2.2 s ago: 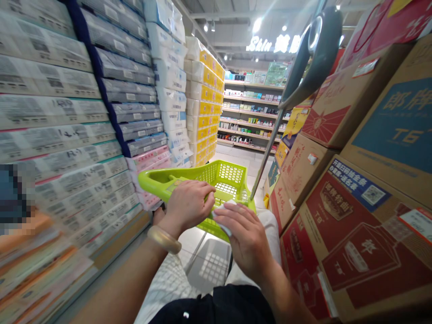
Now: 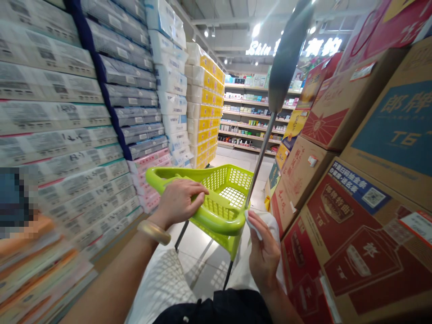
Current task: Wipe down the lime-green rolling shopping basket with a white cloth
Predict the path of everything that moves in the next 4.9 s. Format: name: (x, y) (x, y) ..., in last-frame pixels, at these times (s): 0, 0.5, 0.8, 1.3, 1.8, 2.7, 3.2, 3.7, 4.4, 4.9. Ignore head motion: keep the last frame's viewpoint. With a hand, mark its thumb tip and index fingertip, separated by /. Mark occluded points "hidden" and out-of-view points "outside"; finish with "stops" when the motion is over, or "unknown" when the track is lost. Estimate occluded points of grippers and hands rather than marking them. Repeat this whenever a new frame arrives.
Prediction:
white cloth: (251, 221) (243, 227) (238, 224) (238, 218) (228, 223) (216, 211) (215, 212) (214, 213) (208, 212) (209, 209)
left hand: (204, 193)/(209, 195) (202, 192)/(207, 194) (212, 183)/(214, 172) (231, 194)/(237, 185) (218, 193)/(224, 183) (211, 205)/(212, 199) unknown
right hand: (252, 231)/(247, 220) (247, 234)/(241, 223) (243, 231)/(235, 220) (238, 223)/(231, 215) (233, 222)/(226, 217) (217, 214)/(208, 202) (204, 231)/(214, 205) (205, 230)/(200, 231) (216, 219)/(204, 204) (215, 213)/(202, 206)

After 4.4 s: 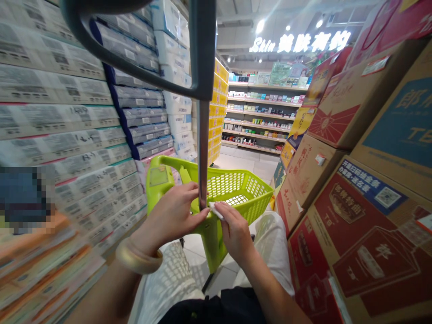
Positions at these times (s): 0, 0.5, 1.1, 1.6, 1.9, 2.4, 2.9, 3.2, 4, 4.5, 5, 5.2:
white cloth: (216, 211) (217, 208) (213, 212) (220, 209) (216, 212) (224, 209) (216, 214) (223, 212) (225, 212) (215, 216) (203, 215) (220, 209)
left hand: (209, 209)/(205, 208) (206, 208)/(200, 213) (204, 208)/(199, 211) (203, 210)/(199, 212) (201, 209)/(197, 211) (196, 210)/(192, 214) (195, 209)/(191, 213) (194, 211)/(190, 214) (194, 211)/(189, 214) (193, 210)/(188, 212) (189, 211)/(184, 214) (189, 211)/(184, 215)
right hand: (224, 218)/(212, 204) (222, 213)/(210, 205) (220, 217)/(207, 208) (224, 218)/(213, 207) (223, 220)/(212, 209) (227, 217)/(216, 206) (225, 221)/(213, 210) (227, 222)/(217, 210) (228, 222)/(218, 210) (223, 224)/(212, 212) (214, 223)/(202, 213) (222, 216)/(211, 207)

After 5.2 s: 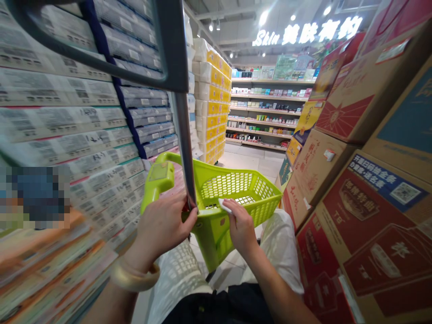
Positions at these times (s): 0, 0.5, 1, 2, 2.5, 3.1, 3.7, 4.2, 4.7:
white cloth: (225, 205) (225, 206) (218, 212) (230, 207) (221, 210) (232, 208) (221, 212) (229, 210) (238, 207)
left hand: (195, 208)/(189, 211) (195, 205)/(189, 208) (187, 212)/(187, 188) (217, 221)/(219, 215) (214, 221)/(216, 218) stops
right hand: (227, 212)/(216, 203) (231, 215)/(219, 205) (230, 220)/(217, 209) (235, 213)/(225, 203) (230, 218)/(220, 207) (235, 214)/(224, 205) (231, 219)/(219, 208) (234, 220)/(223, 209) (239, 215)/(230, 206)

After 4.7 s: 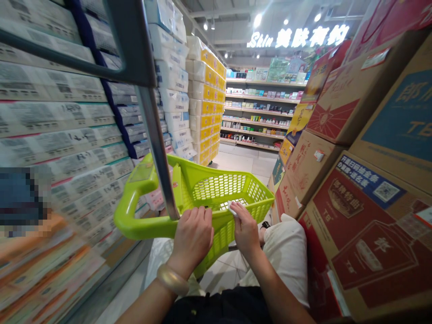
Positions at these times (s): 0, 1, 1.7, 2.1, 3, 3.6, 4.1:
lime-green rolling shopping basket: (206, 197) (205, 198) (205, 197) (205, 197) (213, 197) (222, 197) (222, 194)
white cloth: (232, 208) (218, 212) (212, 213) (215, 212) (219, 204) (239, 207) (242, 209)
left hand: (208, 223)/(209, 219) (206, 223)/(208, 220) (206, 223)/(208, 219) (206, 223)/(208, 220) (199, 207)/(200, 207) (218, 219)/(224, 201) (214, 215)/(219, 198)
right hand: (233, 216)/(224, 206) (224, 222)/(213, 210) (222, 222)/(210, 210) (223, 221)/(211, 209) (224, 213)/(214, 203) (240, 213)/(232, 203) (244, 215)/(235, 205)

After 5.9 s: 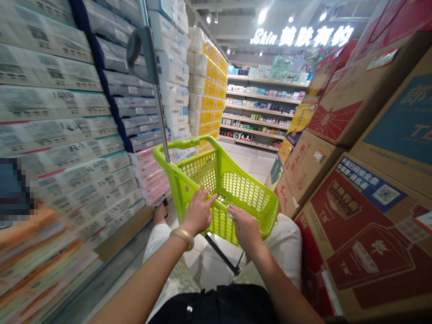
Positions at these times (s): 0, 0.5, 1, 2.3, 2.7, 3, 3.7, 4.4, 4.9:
white cloth: (231, 212) (229, 214) (233, 218) (227, 214) (235, 220) (225, 216) (234, 221) (235, 220) (245, 232)
left hand: (208, 210)/(216, 195) (212, 215)/(221, 199) (213, 217)/(221, 202) (208, 219)/(220, 202) (209, 221)/(220, 203) (206, 222)/(218, 203) (211, 218)/(219, 203) (220, 221)/(232, 211) (220, 219)/(231, 211)
right hand: (236, 217)/(225, 210) (234, 221)/(222, 213) (237, 224)/(225, 216) (233, 222)/(221, 214) (239, 228)/(227, 219) (231, 222)/(218, 214) (240, 230)/(226, 219) (241, 229)/(228, 219) (251, 240)/(238, 229)

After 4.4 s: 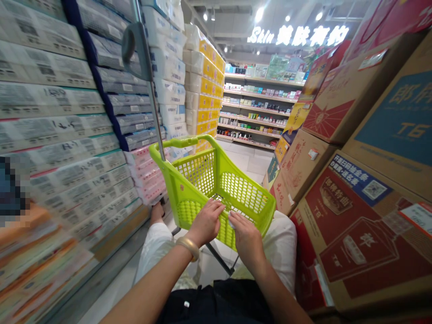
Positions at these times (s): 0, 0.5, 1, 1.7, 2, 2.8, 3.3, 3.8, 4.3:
white cloth: (232, 217) (242, 229) (233, 225) (221, 230) (236, 224) (237, 223) (224, 230) (227, 228) (237, 222)
left hand: (217, 219)/(229, 208) (217, 216)/(228, 209) (213, 206)/(219, 204) (208, 202)/(208, 203) (206, 202)/(208, 200) (217, 223)/(221, 229) stops
right hand: (237, 226)/(224, 216) (247, 237)/(235, 226) (239, 234)/(226, 223) (228, 241)/(213, 233) (239, 233)/(227, 225) (237, 234)/(225, 226) (233, 239)/(220, 230) (233, 239)/(220, 230) (237, 233)/(225, 223)

